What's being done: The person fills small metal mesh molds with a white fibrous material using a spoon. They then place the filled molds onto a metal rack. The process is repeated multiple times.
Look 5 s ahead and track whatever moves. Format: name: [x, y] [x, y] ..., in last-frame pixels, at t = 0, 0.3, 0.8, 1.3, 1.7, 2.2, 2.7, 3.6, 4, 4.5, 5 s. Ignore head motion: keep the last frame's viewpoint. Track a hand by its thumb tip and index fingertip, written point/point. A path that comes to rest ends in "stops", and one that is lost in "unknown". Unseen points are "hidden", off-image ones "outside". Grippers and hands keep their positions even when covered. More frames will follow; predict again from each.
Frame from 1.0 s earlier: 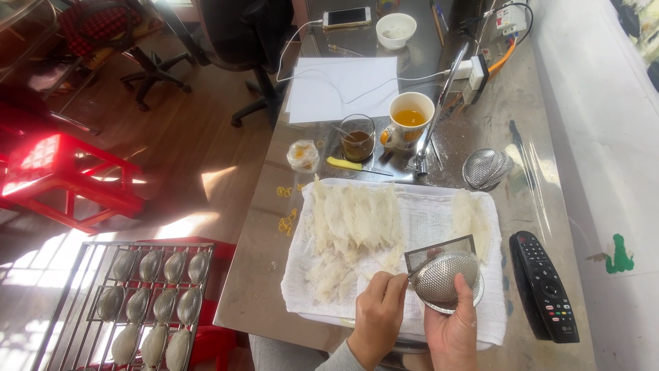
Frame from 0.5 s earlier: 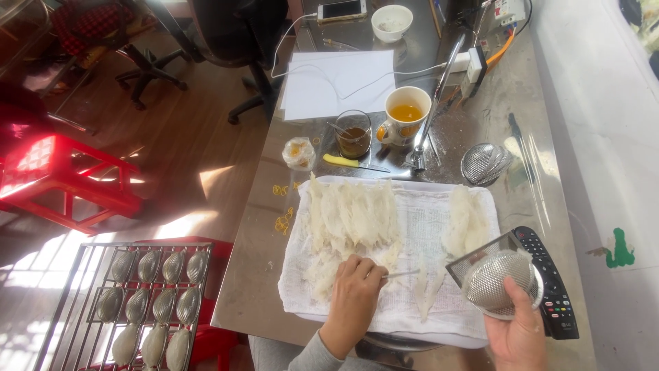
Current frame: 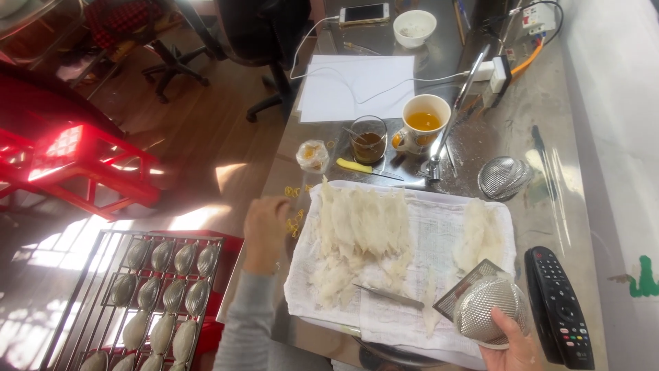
oval metal mesh mold with rectangular frame: [486, 307] [447, 303] [414, 302] [406, 306] [397, 303] [388, 311] [364, 338] [362, 333] [360, 330] [359, 329] [361, 319]
yellow rubber band: hidden hidden hidden hidden hidden hidden [350, 309] [341, 321] [339, 319] [336, 315] [339, 306]
left hand: [284, 205]/[287, 201] [278, 189]/[284, 193] [287, 192]/[290, 195] [290, 210]/[293, 213] [294, 203]/[295, 207] [303, 210]/[301, 215] [348, 301]/[355, 299] [336, 313]/[341, 319] [329, 307]/[335, 307] [334, 313]/[332, 313] [334, 297]/[327, 308]
right hand: [495, 308]/[501, 289] [452, 307]/[462, 291] [411, 309]/[413, 298] [402, 315]/[401, 301] [394, 312]/[391, 301] [382, 323]/[380, 301] [358, 362]/[357, 352] [355, 357]/[366, 355] [352, 352]/[358, 349] [351, 347]/[350, 341] [353, 334]/[359, 336]

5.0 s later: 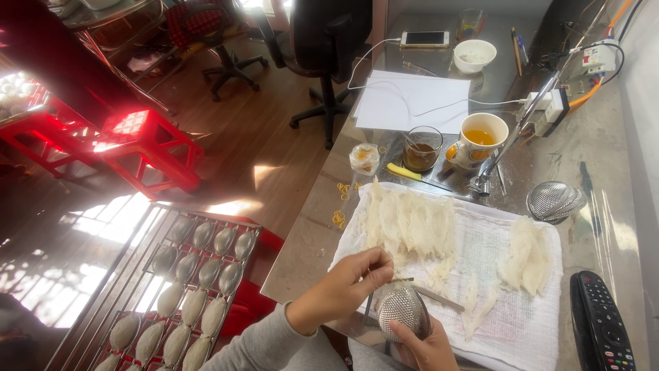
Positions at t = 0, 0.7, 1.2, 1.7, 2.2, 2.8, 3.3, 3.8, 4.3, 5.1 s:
oval metal mesh mold with rectangular frame: [399, 310] [408, 293] [432, 266] [441, 274] [434, 279] [499, 289] [505, 288] [503, 286] [500, 287] [481, 284]
metal tweezers: [435, 296] [435, 296] hidden hidden hidden [437, 298] [440, 306] [440, 313] [454, 278] [454, 266]
yellow rubber band: [395, 280] [419, 272] [435, 266] [441, 283] [431, 293] [498, 296] [504, 296] [503, 291] [503, 289] [484, 286]
left hand: [391, 271]/[383, 281] [435, 255]/[448, 246] [398, 299]/[401, 311] [397, 283]/[396, 285] [401, 286]/[404, 290] [405, 287]/[418, 289] [408, 288]/[411, 298] [419, 292]/[418, 300] [436, 289]/[441, 280] [425, 276]/[440, 266]
right hand: [390, 322]/[396, 327] [397, 289]/[395, 271] [448, 263]/[442, 246] [465, 268]/[454, 255] [458, 277]/[448, 263] [524, 288]/[521, 267] [530, 288]/[527, 269] [524, 288]/[526, 268] [539, 295]/[520, 266] [528, 301]/[496, 268]

